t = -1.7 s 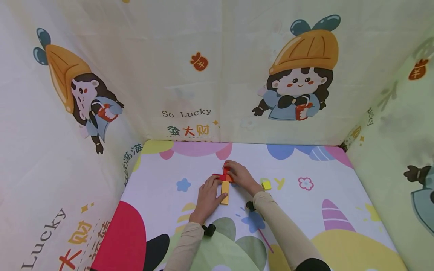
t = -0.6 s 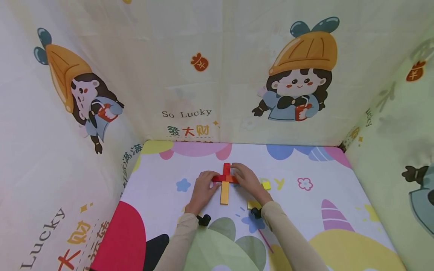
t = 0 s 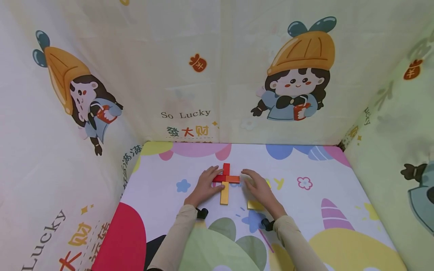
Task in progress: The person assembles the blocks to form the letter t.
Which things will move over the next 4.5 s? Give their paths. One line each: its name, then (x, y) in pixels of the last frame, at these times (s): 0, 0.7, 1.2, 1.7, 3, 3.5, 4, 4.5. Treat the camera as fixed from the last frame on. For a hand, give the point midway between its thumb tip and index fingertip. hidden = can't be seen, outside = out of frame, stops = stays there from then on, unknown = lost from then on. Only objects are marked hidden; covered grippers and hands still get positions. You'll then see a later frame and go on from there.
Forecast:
small yellow cube block: (268, 184) (268, 184) (265, 185) (264, 186) (242, 204) (234, 206) (230, 209) (228, 210)
right hand: (243, 178) (266, 182) (267, 189) (266, 189) (241, 207) (233, 209) (230, 212) (228, 213)

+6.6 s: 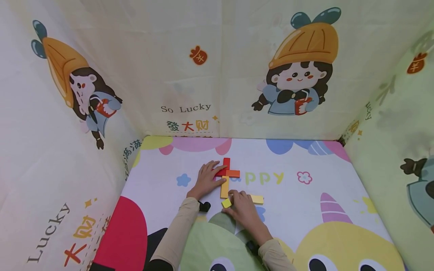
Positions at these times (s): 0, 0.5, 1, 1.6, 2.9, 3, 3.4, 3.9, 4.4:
right hand: (225, 205) (225, 204) (226, 208) (225, 208) (236, 203) (238, 202) (247, 201) (253, 202) (252, 203)

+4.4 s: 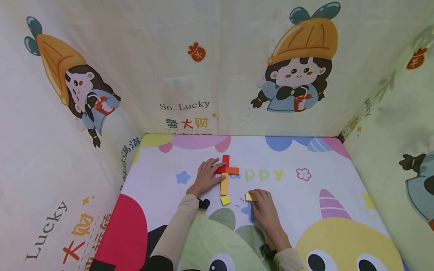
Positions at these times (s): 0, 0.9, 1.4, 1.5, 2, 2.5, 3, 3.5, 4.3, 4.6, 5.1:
pale yellow rectangular block: (251, 196) (240, 204) (237, 207) stops
right hand: (252, 200) (238, 207) (235, 209) stops

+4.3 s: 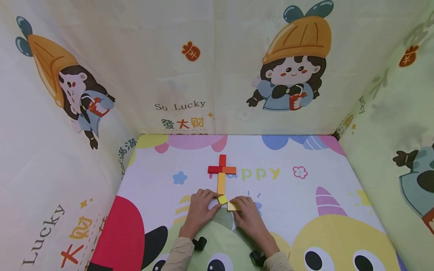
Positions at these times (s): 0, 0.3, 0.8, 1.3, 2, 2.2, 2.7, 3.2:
left hand: (220, 203) (220, 203) (220, 203) (220, 203) (219, 203) (216, 202) (211, 201) (218, 204)
right hand: (232, 209) (232, 209) (232, 209) (232, 209) (233, 208) (238, 206) (244, 206) (236, 210)

